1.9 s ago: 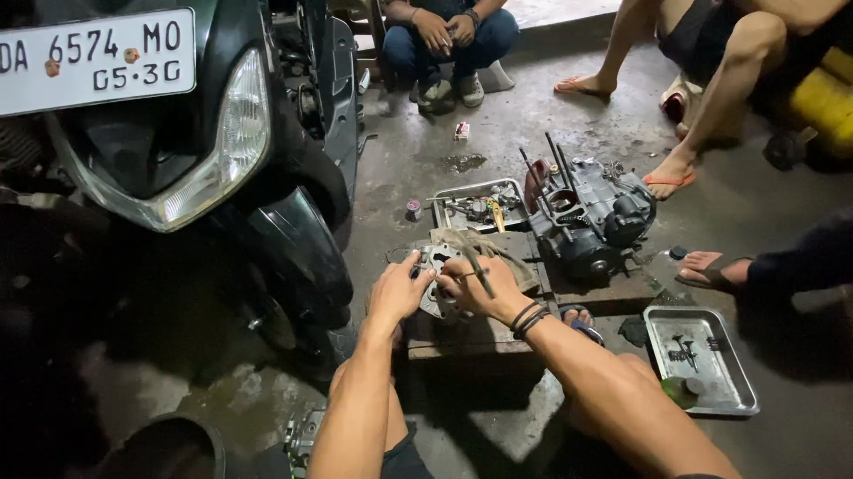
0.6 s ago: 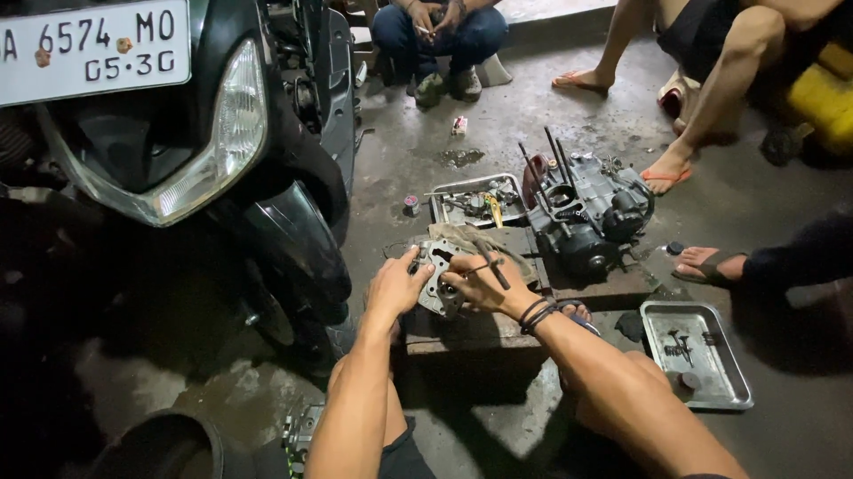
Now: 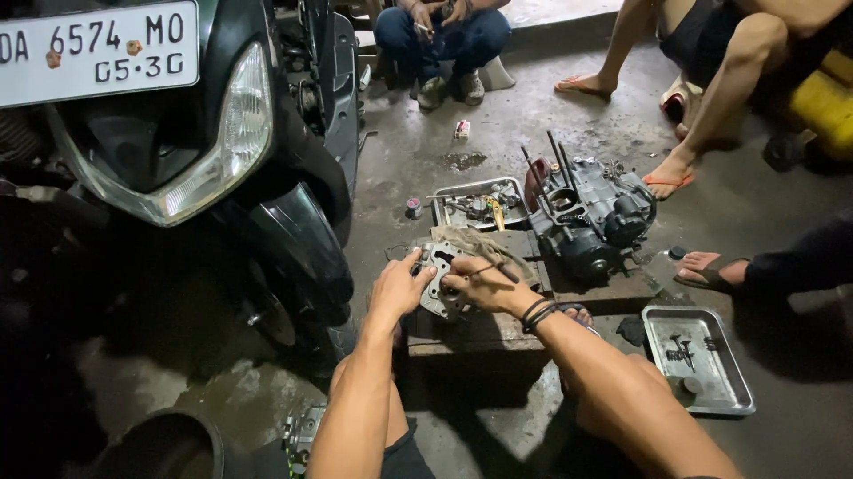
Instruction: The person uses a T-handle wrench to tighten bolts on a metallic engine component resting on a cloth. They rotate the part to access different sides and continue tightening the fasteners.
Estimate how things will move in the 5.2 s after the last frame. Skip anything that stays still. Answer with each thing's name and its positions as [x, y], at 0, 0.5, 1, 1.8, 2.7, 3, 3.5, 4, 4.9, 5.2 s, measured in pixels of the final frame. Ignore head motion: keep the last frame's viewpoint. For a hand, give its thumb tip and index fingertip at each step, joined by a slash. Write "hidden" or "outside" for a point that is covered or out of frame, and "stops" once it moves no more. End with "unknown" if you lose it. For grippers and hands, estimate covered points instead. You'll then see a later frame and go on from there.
T-handle wrench: [485, 269] [490, 271] [490, 264] [488, 252] [489, 251] [487, 251] [485, 249] [487, 255] [482, 251] [477, 260]

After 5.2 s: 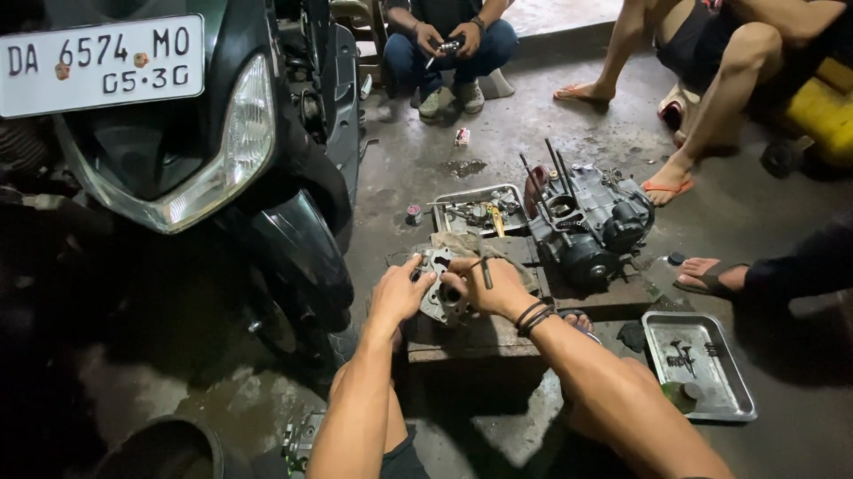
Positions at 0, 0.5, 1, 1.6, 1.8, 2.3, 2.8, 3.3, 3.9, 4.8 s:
T-handle wrench: [477, 265] [477, 259] [478, 255] [479, 267] [477, 265] [481, 259] [480, 260] [482, 266] [508, 248] [556, 233]
left hand: [433, 275]/[419, 261] [432, 274]/[419, 261] [433, 274]/[419, 261] [435, 275]/[420, 262] [434, 274]/[419, 261] [434, 274]/[420, 260] [432, 275]/[419, 261] [432, 274]/[417, 261] [429, 262]/[415, 247] [444, 256]/[433, 264]
right hand: [448, 274]/[456, 284] [446, 274]/[455, 281] [447, 272]/[453, 278] [447, 279]/[458, 286] [448, 277]/[455, 285] [450, 272]/[460, 285] [445, 275]/[458, 288] [444, 279]/[458, 289] [492, 240]/[494, 256] [513, 227]/[514, 243]

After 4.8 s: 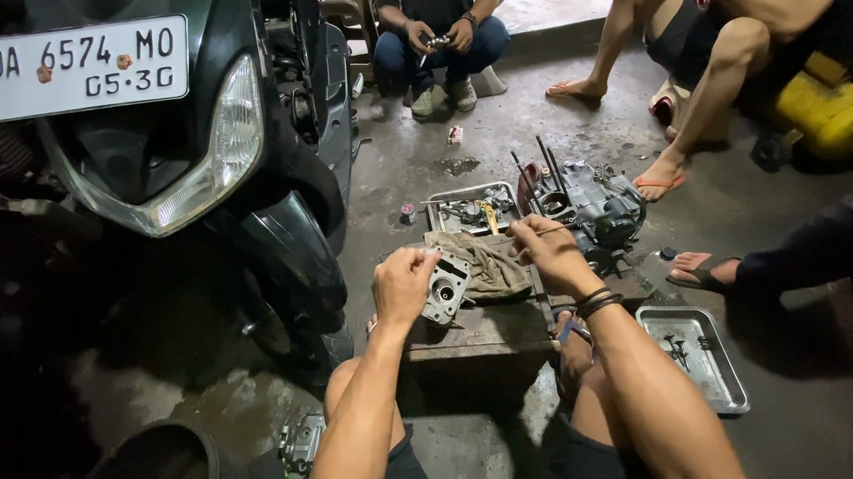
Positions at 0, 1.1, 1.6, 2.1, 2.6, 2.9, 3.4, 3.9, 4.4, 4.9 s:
silver metal cylinder head: [440, 286] [439, 285] [437, 291] [424, 275] [447, 263] [458, 261] [458, 262] [483, 261] [501, 239] [496, 236]
T-handle wrench: [549, 230] [527, 243] [511, 286] [506, 280] [520, 261] [535, 256] [494, 307] [492, 306] [523, 254] [525, 237]
left hand: [437, 257]/[426, 265] [445, 263]/[413, 244] [438, 265]/[420, 257] [393, 252]/[386, 259] [405, 251]/[413, 262] [422, 252]/[420, 258] [396, 247]/[389, 242] [407, 250]/[405, 250] [409, 250]/[406, 249] [432, 252]/[424, 250]
right hand: [506, 225]/[508, 241] [500, 234]/[498, 227] [491, 267]/[500, 264] [477, 249]/[480, 248] [474, 238]/[477, 246] [485, 237]/[488, 240] [476, 254]/[463, 237] [490, 262]/[494, 236] [517, 239]/[525, 220] [520, 229]/[530, 214]

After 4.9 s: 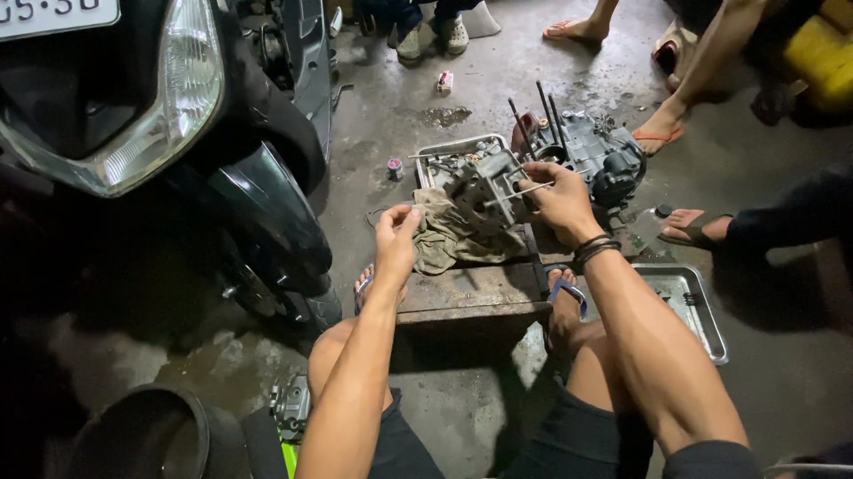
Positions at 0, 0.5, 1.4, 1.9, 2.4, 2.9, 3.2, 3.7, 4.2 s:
silver metal cylinder head: [489, 193] [443, 235] [436, 238] [440, 240] [423, 241] [422, 240] [424, 239] [429, 251] [428, 260]
T-handle wrench: [520, 194] [486, 224] [558, 206] [537, 230] [550, 225] [530, 232] [533, 238] [527, 238] [523, 241]
left hand: [422, 211]/[413, 208] [421, 211]/[392, 214] [436, 214]/[412, 211] [439, 217]/[418, 210] [412, 217]/[398, 214] [412, 215]/[397, 216] [413, 215]/[398, 216] [427, 235]/[415, 220] [426, 250]/[414, 225]
right hand: [515, 186]/[526, 169] [479, 209]/[472, 213] [511, 181]/[504, 183] [500, 201]/[499, 193] [505, 185]/[499, 188] [495, 208]/[490, 199] [491, 225]/[493, 221] [490, 232]/[494, 222] [492, 236]/[496, 223]

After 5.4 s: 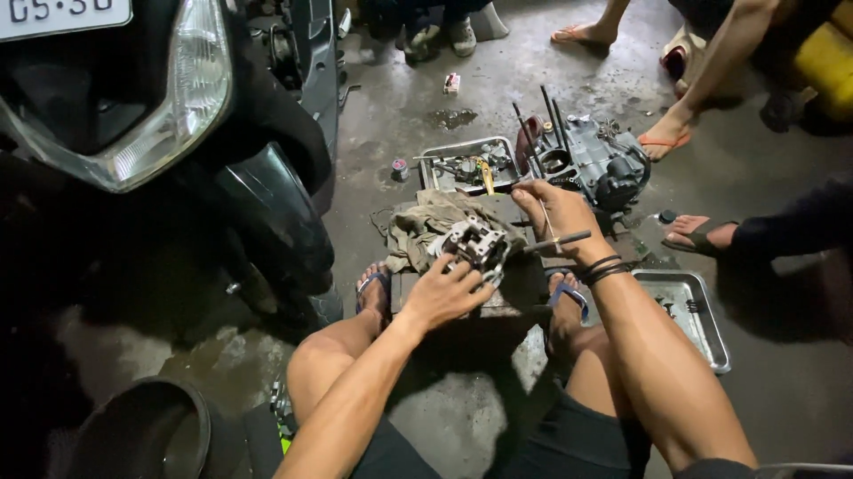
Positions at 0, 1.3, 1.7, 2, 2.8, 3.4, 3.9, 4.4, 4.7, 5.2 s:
T-handle wrench: [550, 230] [585, 253] [597, 266] [574, 235] [562, 235] [562, 234] [570, 267] [571, 271] [562, 269] [562, 261]
left hand: [482, 283]/[482, 286] [411, 263]/[409, 243] [464, 231]/[461, 213] [465, 216]/[462, 205] [484, 210]/[491, 204] [477, 212]/[486, 199] [471, 247]/[472, 235] [485, 236]/[483, 229] [475, 236]/[476, 227] [476, 229]/[477, 222]
right hand: [516, 194]/[520, 195] [517, 228]/[524, 245] [555, 232]/[557, 216] [533, 208]/[534, 195] [502, 219]/[501, 226] [506, 227]/[499, 224] [509, 260]/[498, 256] [511, 256]/[503, 248] [501, 253]/[494, 242] [503, 244]/[496, 240]

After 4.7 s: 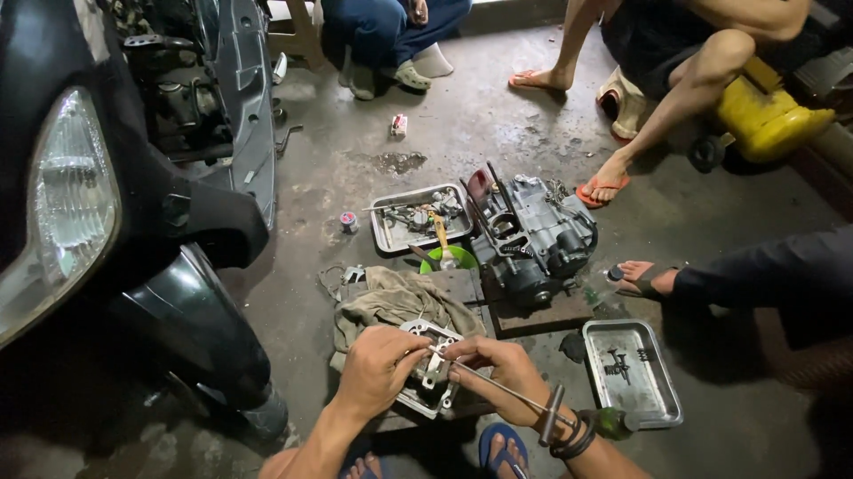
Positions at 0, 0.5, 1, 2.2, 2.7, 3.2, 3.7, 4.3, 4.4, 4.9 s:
silver metal cylinder head: [428, 367] [426, 368] [423, 362] [428, 362] [429, 364] [430, 363] [427, 362] [423, 341] stops
T-handle wrench: [522, 398] [523, 383] [520, 368] [491, 374] [484, 376] [479, 370] [475, 370] [492, 338] stops
left hand: [424, 353]/[424, 343] [424, 342]/[426, 334] [418, 339]/[403, 315] [448, 379]/[409, 321] [447, 380]/[410, 320] [448, 382]/[412, 320] [445, 378]/[413, 319] [445, 356]/[416, 314] [439, 351]/[415, 312] [439, 342]/[420, 309]
right hand: [454, 377]/[446, 360] [455, 360]/[448, 352] [472, 339]/[469, 336] [456, 353]/[452, 340] [448, 350]/[452, 341] [446, 346]/[450, 334] [446, 349]/[453, 337] [455, 328]/[467, 330] [452, 329]/[466, 330] [450, 330]/[461, 326]

